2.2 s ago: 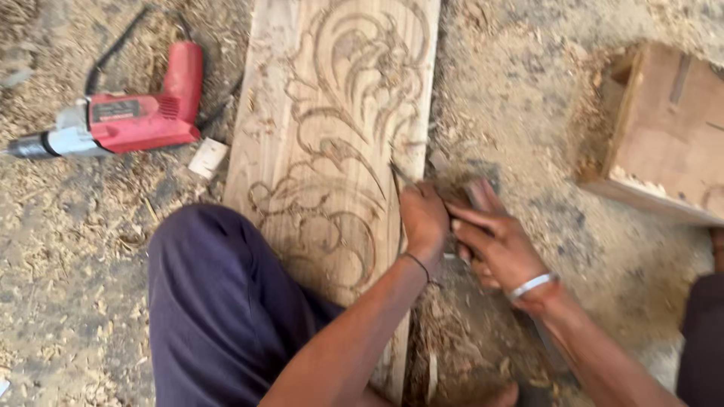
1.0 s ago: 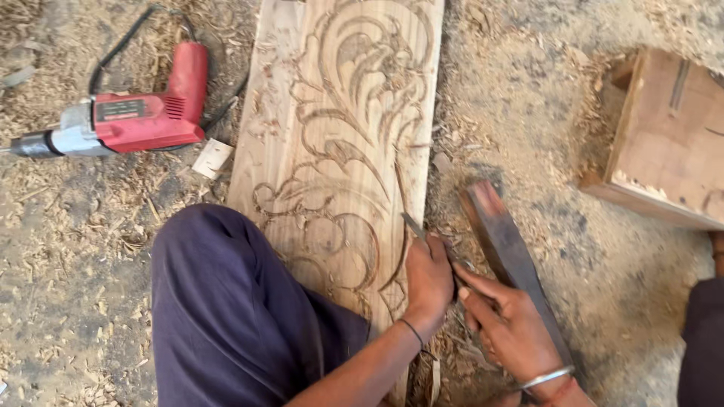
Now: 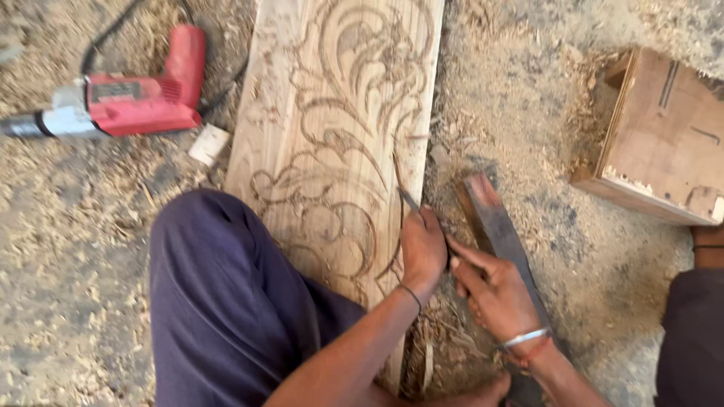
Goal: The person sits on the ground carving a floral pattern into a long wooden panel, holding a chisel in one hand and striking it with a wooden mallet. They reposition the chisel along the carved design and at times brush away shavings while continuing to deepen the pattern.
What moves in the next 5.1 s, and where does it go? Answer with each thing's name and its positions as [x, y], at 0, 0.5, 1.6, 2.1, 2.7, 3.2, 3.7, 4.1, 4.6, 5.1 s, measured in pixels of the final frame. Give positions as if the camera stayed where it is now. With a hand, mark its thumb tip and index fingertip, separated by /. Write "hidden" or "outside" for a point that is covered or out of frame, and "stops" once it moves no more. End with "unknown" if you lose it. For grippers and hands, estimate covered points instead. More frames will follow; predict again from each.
wooden-handled chisel: [442, 235] [452, 257] [476, 320] [453, 268] [454, 270] [458, 300] [465, 260] [400, 140] [492, 118] [493, 110]
dark wooden block mallet: [509, 256] [509, 256] [509, 256] [509, 256] [509, 256] [509, 256] [509, 256] [530, 317] [536, 341] [528, 343]
left hand: [425, 214]/[435, 234] [434, 227]/[447, 251] [464, 284]/[469, 293] [438, 229]/[439, 239] [442, 247]/[441, 255] [423, 268]/[461, 237] [429, 276]/[454, 256] [395, 175]/[406, 129] [472, 145]/[490, 145] [484, 128]/[490, 132]
right hand: [458, 276]/[449, 251] [463, 286]/[455, 258] [490, 360]/[482, 328] [461, 295]/[455, 274] [463, 313]/[457, 284] [468, 326]/[460, 312] [611, 322]/[614, 302] [519, 353]/[561, 323] [513, 344]/[559, 334] [511, 350]/[556, 338]

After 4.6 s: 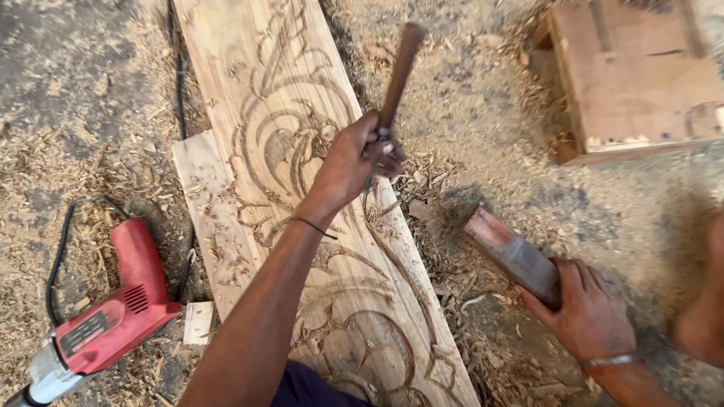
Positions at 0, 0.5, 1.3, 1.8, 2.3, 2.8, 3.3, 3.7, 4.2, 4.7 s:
wooden-handled chisel: [388, 115] [383, 110] [431, 123] [424, 120] [452, 137] [458, 137] [456, 129] [452, 123] [440, 120] [431, 119]
dark wooden block mallet: [545, 279] [541, 283] [543, 278] [545, 279] [572, 248] [610, 139] [617, 110] [594, 107] [594, 87] [594, 76]
left hand: [386, 146]/[400, 138] [384, 128]/[392, 128] [414, 139]/[424, 148] [410, 137]/[423, 141] [434, 145]/[443, 154] [441, 142]/[443, 157] [439, 138]/[447, 145] [428, 141]/[436, 144] [421, 141]/[425, 146] [416, 141]/[423, 135]
right hand: [524, 293]/[559, 263] [526, 299]/[560, 267] [528, 294]/[562, 265] [528, 294]/[562, 264] [547, 265]/[580, 232] [585, 166]/[642, 106] [582, 136]/[649, 62] [574, 137]/[617, 63] [567, 108]/[606, 34] [560, 111]/[593, 37]

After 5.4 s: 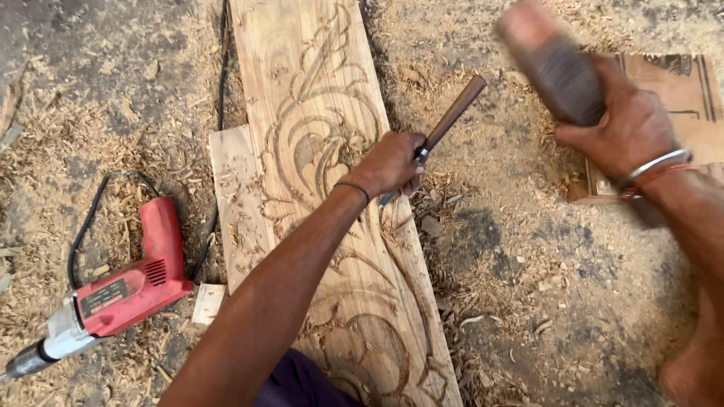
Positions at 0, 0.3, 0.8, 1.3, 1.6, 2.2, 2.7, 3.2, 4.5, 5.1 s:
wooden-handled chisel: [434, 138] [428, 116] [457, 148] [458, 149] [453, 147] [438, 141] [428, 138] [422, 136] [397, 140] [395, 142]
dark wooden block mallet: [581, 107] [584, 112] [614, 116] [607, 129] [574, 131] [586, 113] [573, 93] [556, 81] [503, 57] [498, 55]
left hand: [419, 163]/[424, 156] [421, 143]/[426, 142] [440, 158]/[446, 166] [435, 162]/[447, 164] [433, 160]/[443, 164] [417, 164]/[428, 154] [410, 163]/[418, 155] [408, 159]/[413, 155] [394, 171]/[395, 158] [390, 179]/[391, 161]
right hand: [560, 134]/[583, 65] [554, 132]/[594, 70] [576, 130]/[633, 71] [574, 156]/[616, 84] [566, 157]/[596, 85] [564, 131]/[592, 64] [555, 125]/[582, 50] [538, 118]/[538, 49] [496, 92]/[492, 24] [498, 93]/[489, 31]

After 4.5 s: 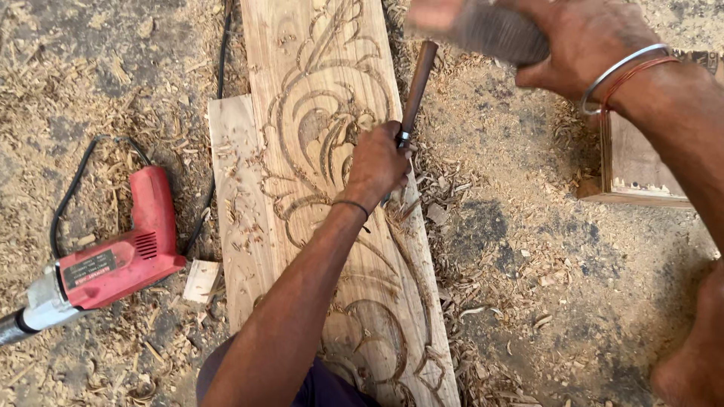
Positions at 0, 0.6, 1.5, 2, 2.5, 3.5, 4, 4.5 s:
wooden-handled chisel: [407, 122] [405, 125] [385, 113] [399, 119] [411, 128] [396, 136] [397, 154] [399, 135]
dark wooden block mallet: [529, 40] [525, 37] [568, 166] [587, 115] [523, 49] [500, 49] [493, 61] [494, 41]
left hand: [402, 155]/[404, 141] [397, 163]/[400, 145] [387, 135]/[396, 127] [397, 146]/[404, 139] [405, 155]/[405, 147] [397, 165]/[395, 162] [394, 176]/[401, 170] [398, 162]/[398, 153]
right hand: [518, 77]/[521, 3] [520, 78]/[518, 11] [533, 177]/[573, 104] [562, 131]/[592, 61] [511, 84]/[538, 41] [507, 82]/[535, 43] [490, 93]/[483, 34] [487, 75]/[500, 15]

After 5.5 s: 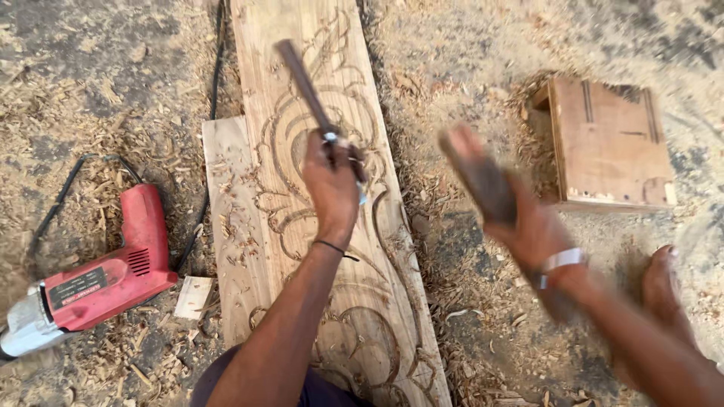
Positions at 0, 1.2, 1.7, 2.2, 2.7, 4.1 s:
wooden-handled chisel: [324, 122] [539, 219] [529, 204] outside outside [445, 116]
dark wooden block mallet: [509, 217] [523, 272] stops
left hand: [343, 147]/[347, 141] [440, 205]/[436, 178] [404, 250]/[383, 216] [422, 292]/[406, 260] [396, 287]/[395, 246] [269, 329]/[265, 291]
right hand: [485, 225]/[509, 168] [541, 244]/[524, 252] [541, 228]/[518, 236] outside outside [501, 108]/[492, 102]

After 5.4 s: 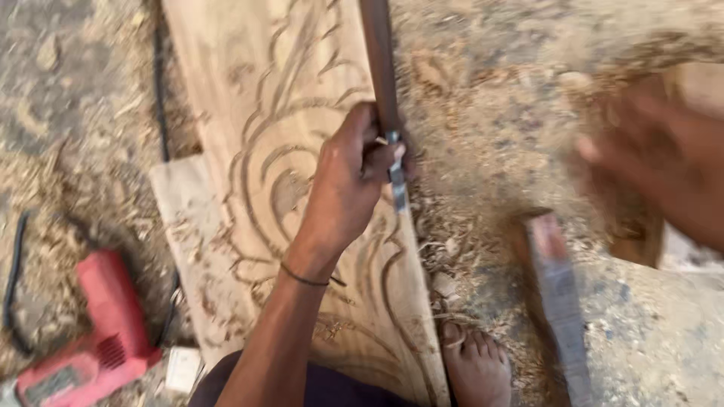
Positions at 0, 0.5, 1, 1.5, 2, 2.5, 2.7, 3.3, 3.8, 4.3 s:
wooden-handled chisel: [389, 115] [390, 109] [391, 105] [411, 111] [429, 116] [440, 127] [443, 132] [444, 141] [390, 124] [418, 137]
dark wooden block mallet: [559, 317] [552, 312] hidden hidden hidden hidden hidden [672, 80] [692, 153] [683, 138]
left hand: [403, 145]/[402, 132] [397, 139]/[389, 119] [390, 144]/[386, 104] [406, 150]/[405, 111] [415, 158]/[419, 124] [422, 166]/[433, 133] [424, 170]/[438, 135] [422, 176]/[436, 146] [391, 161]/[400, 143] [413, 170]/[414, 151]
right hand: [564, 167]/[579, 132] [520, 319]/[558, 261] [450, 340]/[453, 318] [445, 337]/[453, 317] [438, 336]/[453, 318] [440, 335]/[452, 320] [439, 333]/[451, 315] [443, 334]/[447, 312] stops

